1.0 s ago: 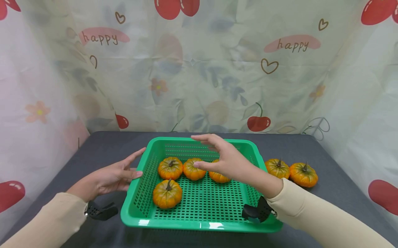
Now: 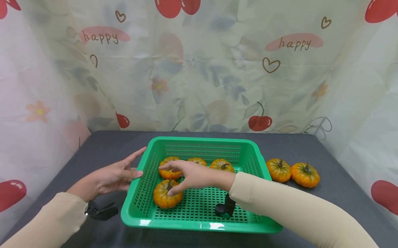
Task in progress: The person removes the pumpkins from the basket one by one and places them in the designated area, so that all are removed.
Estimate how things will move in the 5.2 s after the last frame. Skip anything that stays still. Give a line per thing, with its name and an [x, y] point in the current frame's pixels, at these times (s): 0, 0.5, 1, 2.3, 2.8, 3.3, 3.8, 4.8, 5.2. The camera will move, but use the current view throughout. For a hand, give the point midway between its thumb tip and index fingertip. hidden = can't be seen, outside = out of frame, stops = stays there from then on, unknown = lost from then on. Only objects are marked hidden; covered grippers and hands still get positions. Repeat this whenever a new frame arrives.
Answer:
small orange pumpkin: [168, 195] [168, 195] [166, 196] [170, 189] [175, 178] [189, 161] [208, 150] [256, 140] [276, 139]
right hand: [165, 178] [165, 186] [164, 193] [168, 185] [174, 174] [187, 158] [206, 147] [253, 137] [274, 135]

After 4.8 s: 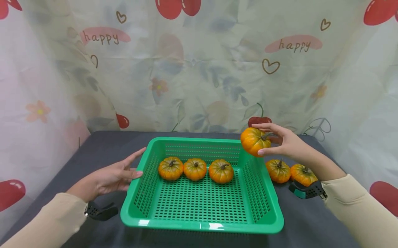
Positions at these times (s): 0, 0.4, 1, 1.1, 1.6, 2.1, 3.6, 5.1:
small orange pumpkin: [256, 141] [276, 140] [299, 147] [302, 148] [321, 156] [330, 164] [329, 176] hidden
right hand: [253, 138] [273, 136] [296, 142] [300, 143] [317, 149] [325, 156] [323, 167] unknown

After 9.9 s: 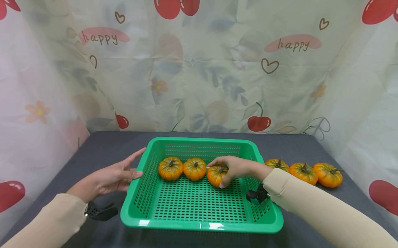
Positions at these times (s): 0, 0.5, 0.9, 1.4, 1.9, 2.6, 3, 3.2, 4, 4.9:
small orange pumpkin: [220, 175] [220, 172] [219, 168] [220, 161] [222, 151] [246, 143] [259, 144] [264, 147] [281, 158] [295, 181]
right hand: [213, 174] [214, 170] [214, 165] [215, 157] [219, 147] [242, 139] [252, 139] [258, 141] [276, 152] [288, 171]

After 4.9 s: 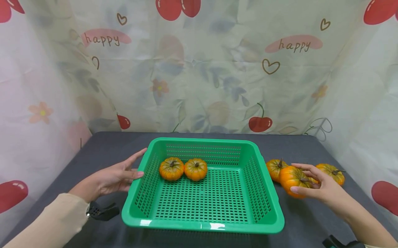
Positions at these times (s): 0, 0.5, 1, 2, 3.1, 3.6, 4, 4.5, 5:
small orange pumpkin: [295, 182] [288, 195] [287, 196] [285, 197] [285, 198] [286, 192] stops
right hand: [288, 172] [281, 185] [280, 188] [279, 187] [279, 187] [285, 181] [283, 169] [274, 148] [249, 135]

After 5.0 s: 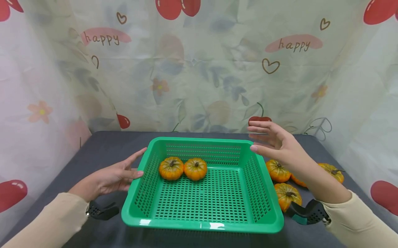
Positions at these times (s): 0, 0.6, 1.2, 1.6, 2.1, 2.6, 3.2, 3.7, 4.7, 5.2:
small orange pumpkin: [195, 169] [195, 169] [195, 169] [195, 169] [195, 171] [195, 172] [197, 171] [196, 167] [198, 157] [199, 149]
right hand: [249, 135] [211, 135] [195, 148] [190, 156] [190, 166] [190, 169] [192, 169] [192, 164] [192, 153] [193, 147]

